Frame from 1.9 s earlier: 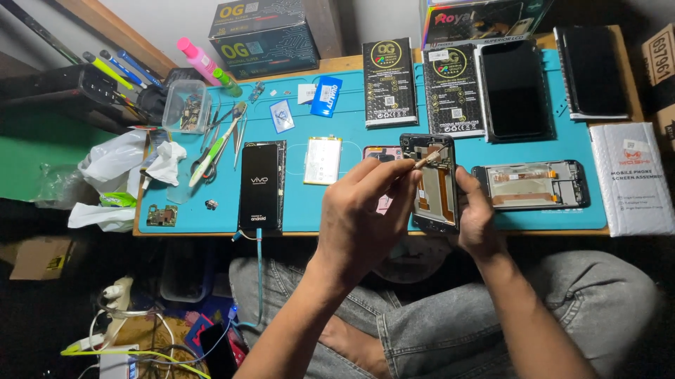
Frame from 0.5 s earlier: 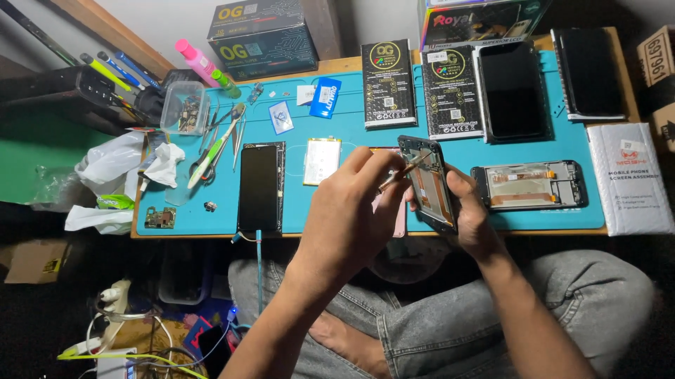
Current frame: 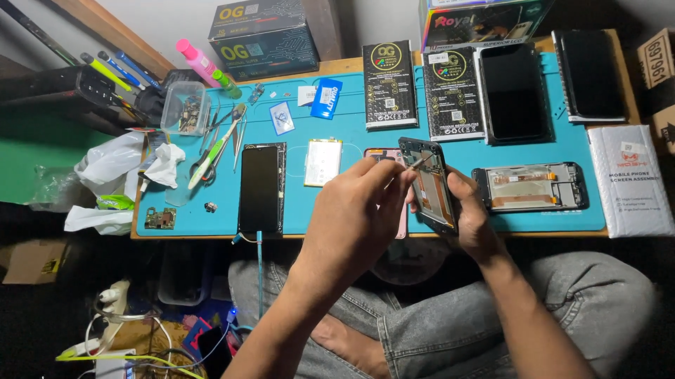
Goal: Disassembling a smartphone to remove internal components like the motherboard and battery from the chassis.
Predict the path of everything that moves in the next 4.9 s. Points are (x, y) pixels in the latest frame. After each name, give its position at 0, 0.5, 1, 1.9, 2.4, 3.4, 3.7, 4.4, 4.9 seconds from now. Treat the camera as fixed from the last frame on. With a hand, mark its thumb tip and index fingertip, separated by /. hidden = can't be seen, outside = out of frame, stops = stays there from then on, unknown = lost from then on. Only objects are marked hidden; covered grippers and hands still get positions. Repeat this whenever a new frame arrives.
opened black smartphone chassis: (428, 186) (439, 177) (445, 176) (437, 179) (435, 181) (427, 184) (431, 189) stops
slim metal precision screwdriver: (404, 173) (390, 169) (392, 168) (396, 165) (404, 159) (388, 164) (387, 170) stops
left hand: (410, 177)/(405, 182) (386, 186)/(390, 161) (367, 205)/(366, 208) (404, 167)/(407, 159) (401, 163)/(410, 157) (395, 170)/(397, 159) (398, 173)/(398, 168) (399, 180)/(388, 156) (391, 176)/(391, 166)
right hand: (452, 175)/(410, 169) (471, 161)/(422, 145) (480, 155)/(421, 151) (471, 163)/(421, 160) (463, 167)/(417, 168) (435, 185)/(419, 139) (451, 181)/(413, 154) (449, 181)/(410, 165) (448, 183)/(411, 171)

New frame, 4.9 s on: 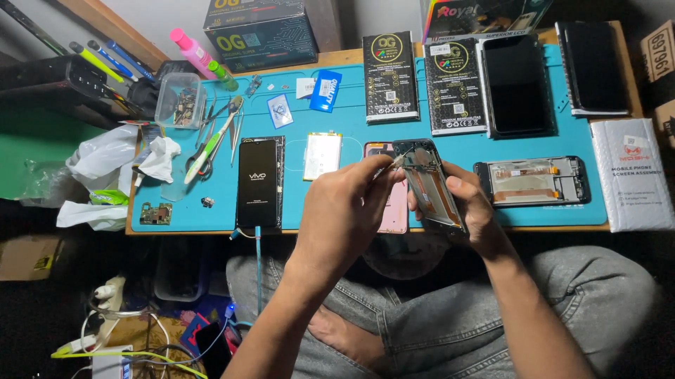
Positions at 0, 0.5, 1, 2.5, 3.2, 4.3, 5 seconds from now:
opened black smartphone chassis: (430, 187) (454, 172) (453, 174) (436, 186) (438, 188) (436, 188) (445, 178)
left hand: (395, 174)/(395, 163) (382, 223)/(378, 225) (376, 195)/(380, 179) (389, 175)/(392, 193) (395, 178)/(389, 175) (396, 177)/(392, 177) (377, 224)/(369, 232)
right hand: (451, 180)/(414, 168) (491, 155)/(421, 153) (488, 159)/(419, 157) (462, 176)/(417, 172) (462, 181)/(420, 176) (464, 183)/(421, 174) (480, 163)/(415, 156)

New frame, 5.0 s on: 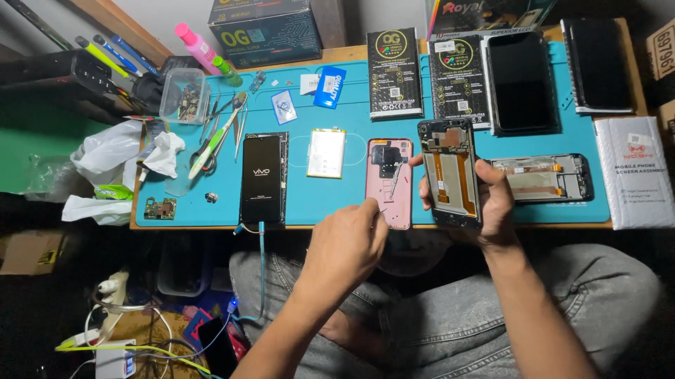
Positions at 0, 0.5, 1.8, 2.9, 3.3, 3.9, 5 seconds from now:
slim metal precision screwdriver: hidden hidden (368, 222) (394, 143) (401, 145) (406, 156) (398, 148)
left hand: (381, 219)/(372, 228) (386, 225)/(381, 228) (371, 232)/(373, 219) (399, 147)/(401, 139) (398, 149)/(402, 150) (396, 157)/(394, 171) (399, 156)/(398, 157)
right hand: (485, 159)/(420, 152) (477, 164)/(417, 157) (489, 156)/(441, 142) (489, 151)/(428, 149) (482, 164)/(425, 150) (479, 170)/(433, 152) (476, 159)/(425, 148)

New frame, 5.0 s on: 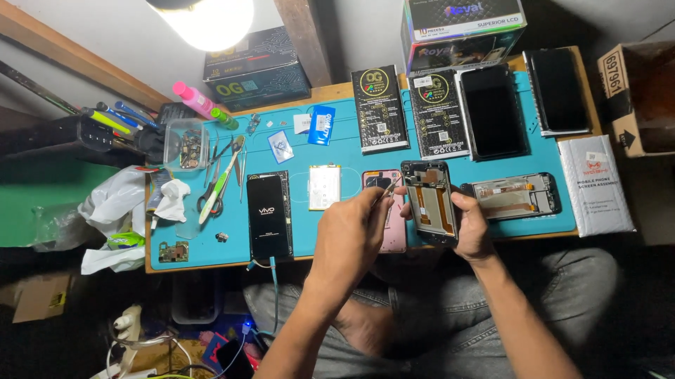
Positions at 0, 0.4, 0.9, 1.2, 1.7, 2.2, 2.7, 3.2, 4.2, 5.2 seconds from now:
opened black smartphone chassis: (430, 202) (432, 203) (432, 203) (431, 203) (429, 205) (428, 207) (428, 207) (427, 207) (429, 199) (396, 244)
slim metal precision screwdriver: (386, 192) (378, 204) (368, 220) (381, 193) (383, 187) (384, 190) (382, 189) (381, 193) hidden (211, 232)
left hand: (388, 201)/(387, 198) (374, 240)/(373, 243) (365, 235)/(371, 199) (382, 195)/(383, 189) (383, 195)/(383, 186) (381, 191)/(376, 206) (387, 195)/(380, 198) (385, 198)/(381, 193) (251, 231)/(238, 202) (197, 363)/(187, 363)
right hand: (455, 192)/(410, 181) (457, 192)/(411, 179) (459, 191)/(410, 183) (458, 191)/(409, 182) (455, 194)/(407, 184) (453, 199)/(410, 182) (453, 200)/(412, 184) (453, 197)/(410, 184) (453, 194)/(413, 169) (291, 312)/(281, 297)

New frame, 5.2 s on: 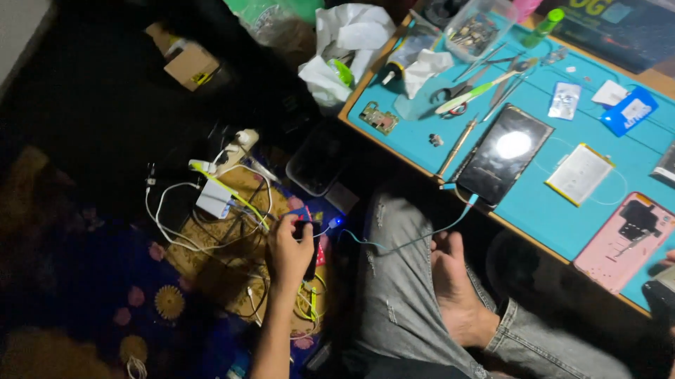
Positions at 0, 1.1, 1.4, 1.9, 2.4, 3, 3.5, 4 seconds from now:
intact black smartphone: (306, 248) (303, 234) (302, 235) (301, 237) (300, 235) (297, 235) (299, 231) (301, 230)
left hand: (308, 227)/(298, 219) (321, 238)/(294, 224) (320, 240)/(291, 223) (299, 250)/(292, 234) (293, 224)/(283, 213) (287, 240)/(285, 226) (311, 235)/(291, 208) (321, 223)/(291, 208)
right hand: (437, 258)/(435, 238) (441, 229)/(438, 230) (435, 227)/(436, 228) (427, 255)/(436, 230) (427, 234)/(433, 226) (422, 231)/(427, 226) (415, 254)/(428, 230) (415, 255)/(431, 229)

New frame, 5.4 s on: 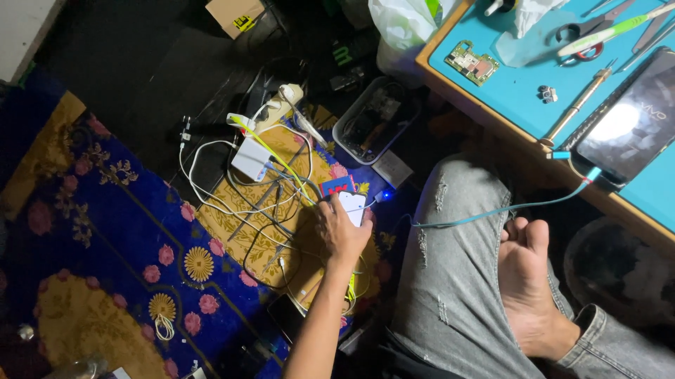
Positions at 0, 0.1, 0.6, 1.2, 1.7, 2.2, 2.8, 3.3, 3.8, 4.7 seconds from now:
intact black smartphone: (350, 215) (350, 214) (348, 214) (350, 215) (349, 215) (348, 214) (349, 216) (355, 227) (360, 238) (360, 238)
left hand: (369, 211)/(337, 194) (369, 211)/(338, 194) (368, 211)/(335, 193) (368, 212)/(336, 194) (367, 213)/(336, 194) (364, 218)/(335, 194) (352, 197)/(346, 187) (403, 178)/(403, 176) outside outside
right hand: (536, 217)/(522, 228) (516, 231)/(522, 226) (515, 231)/(519, 224) (538, 220)/(521, 227) (529, 220)/(521, 229) (506, 244)/(518, 225) (524, 228)/(518, 228) (504, 251)/(515, 232) outside outside

